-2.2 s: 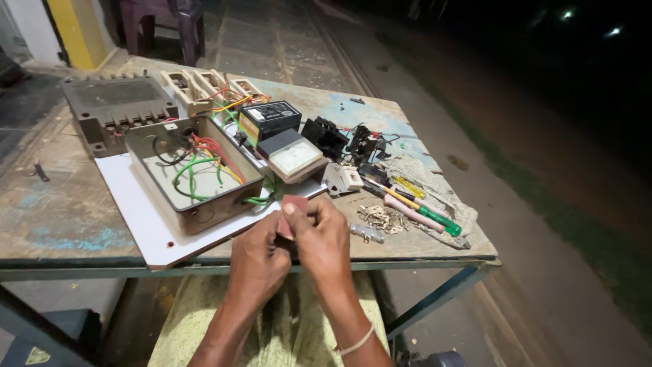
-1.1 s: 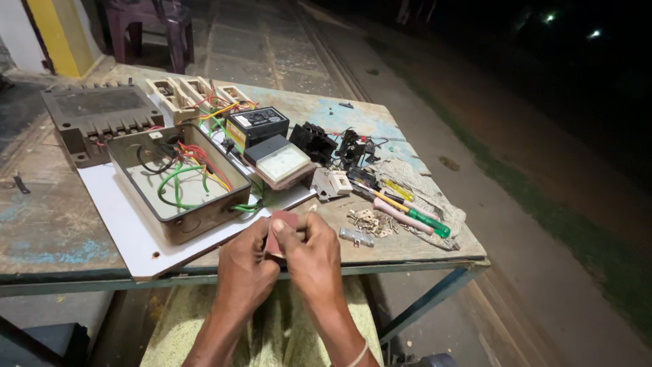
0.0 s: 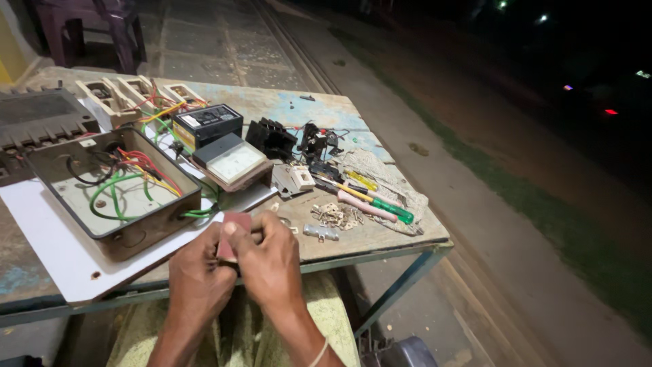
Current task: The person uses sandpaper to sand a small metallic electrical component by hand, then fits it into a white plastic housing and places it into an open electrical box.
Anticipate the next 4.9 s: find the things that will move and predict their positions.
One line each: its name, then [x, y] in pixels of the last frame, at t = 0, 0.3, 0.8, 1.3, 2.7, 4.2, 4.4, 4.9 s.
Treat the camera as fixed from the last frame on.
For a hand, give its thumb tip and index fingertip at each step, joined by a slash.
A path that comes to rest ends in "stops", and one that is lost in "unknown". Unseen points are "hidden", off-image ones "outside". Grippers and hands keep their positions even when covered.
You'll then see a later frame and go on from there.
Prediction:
left hand: [226, 253]/[237, 232] [228, 245]/[233, 236] [232, 239]/[238, 228] [229, 248]/[235, 235] [227, 251]/[240, 226] [203, 260]/[226, 223] [206, 260]/[227, 224] [207, 259]/[219, 231]
right hand: [230, 226]/[240, 232] [232, 219]/[242, 227] [229, 228]/[239, 236] [232, 222]/[242, 229] [233, 221]/[236, 223] [222, 228]/[228, 238] [223, 226]/[231, 235] [217, 225]/[224, 230]

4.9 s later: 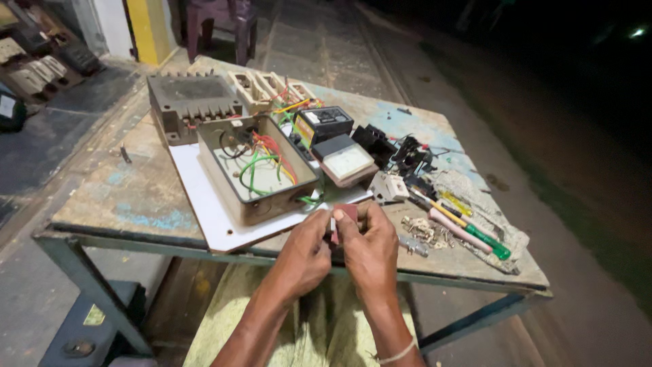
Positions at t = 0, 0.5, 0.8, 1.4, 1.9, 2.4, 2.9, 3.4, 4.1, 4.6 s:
reddish sandpaper piece: [344, 216] [370, 218] [357, 222] [343, 209] [344, 215] [339, 208] [345, 206] [372, 233] [378, 226] [402, 219]
small grey metal core: [331, 226] [320, 231] [322, 236] [330, 242] [325, 243] [329, 238] [330, 242] [328, 224] [346, 224] [358, 229]
left hand: [322, 242]/[338, 220] [316, 227]/[327, 218] [315, 225]/[336, 226] [330, 221]/[329, 242] [320, 216]/[332, 240] [325, 216]/[335, 236] [326, 219]/[341, 239] [320, 214]/[334, 212] [344, 232]/[336, 214] [351, 238]/[363, 223]
right hand: [340, 214]/[343, 220] [369, 213]/[367, 215] [353, 218]/[349, 217] [339, 211]/[338, 210] [339, 213]/[337, 215] [335, 207]/[336, 213] [344, 203]/[346, 210] [370, 223]/[365, 233] [375, 217]/[371, 222] [401, 214]/[397, 218]

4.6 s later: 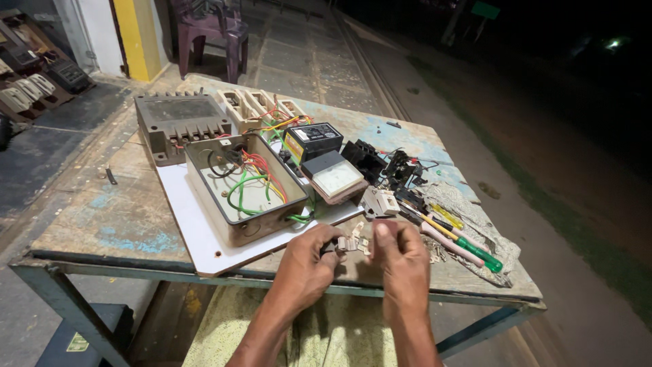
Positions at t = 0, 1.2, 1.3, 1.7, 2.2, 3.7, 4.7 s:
reddish sandpaper piece: [382, 232] [356, 231] [359, 242] [364, 247] [385, 233] [393, 237] [393, 243]
small grey metal core: [339, 245] [342, 246] [343, 246] [346, 245] [368, 244] [377, 239] [375, 239]
left hand: [333, 254]/[344, 238] [335, 256]/[339, 241] [333, 253]/[339, 238] [337, 254]/[344, 241] [361, 249]/[363, 238] [372, 245]/[374, 235] [370, 244]/[373, 235]
right hand: [381, 228]/[378, 232] [354, 229]/[363, 237] [355, 237]/[363, 244] [360, 244]/[367, 250] [380, 230]/[385, 235] [387, 234]/[395, 242] [389, 239]/[394, 245]

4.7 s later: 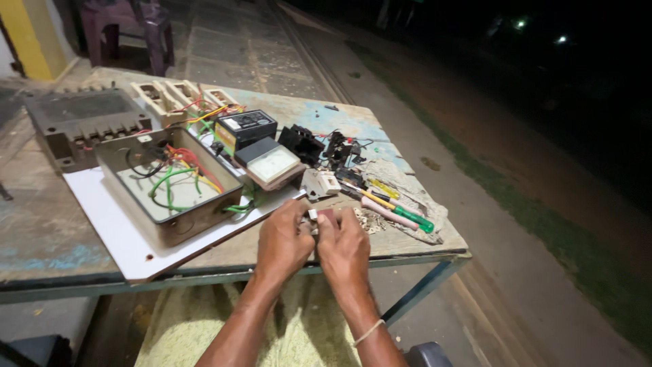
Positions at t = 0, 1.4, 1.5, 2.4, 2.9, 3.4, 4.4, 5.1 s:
reddish sandpaper piece: [328, 218] [319, 212] [322, 211] [318, 205] [338, 202] [322, 205] stops
right hand: [323, 215]/[329, 220] [314, 208]/[320, 214] [315, 208]/[322, 215] [315, 201]/[322, 209] [336, 191]/[333, 203] [319, 201]/[318, 211] [316, 198]/[319, 210] [316, 195]/[317, 208]

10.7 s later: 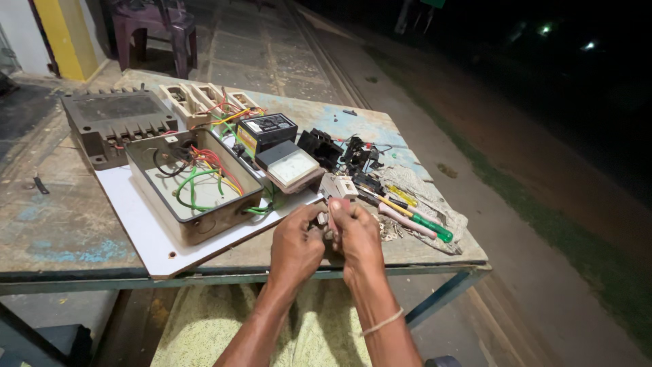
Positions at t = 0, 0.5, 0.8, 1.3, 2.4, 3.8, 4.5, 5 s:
reddish sandpaper piece: [337, 212] [337, 205] [337, 205] [349, 230] [325, 226] [285, 212] [287, 229] [286, 232]
small grey metal core: [321, 219] [321, 219] [322, 218] [311, 213] [280, 227] hidden [281, 215] [282, 214]
left hand: [315, 228]/[323, 206] [316, 229]/[324, 208] [316, 228]/[324, 210] [320, 218]/[315, 203] [264, 203]/[288, 214] [275, 207]/[293, 204] [268, 203]/[281, 200] [270, 204]/[284, 203]
right hand: [334, 203]/[334, 212] [333, 196]/[336, 209] [333, 196]/[335, 208] [350, 214]/[360, 206] [328, 218]/[326, 212] [284, 204]/[297, 209] [287, 223]/[302, 229] [285, 222]/[296, 231]

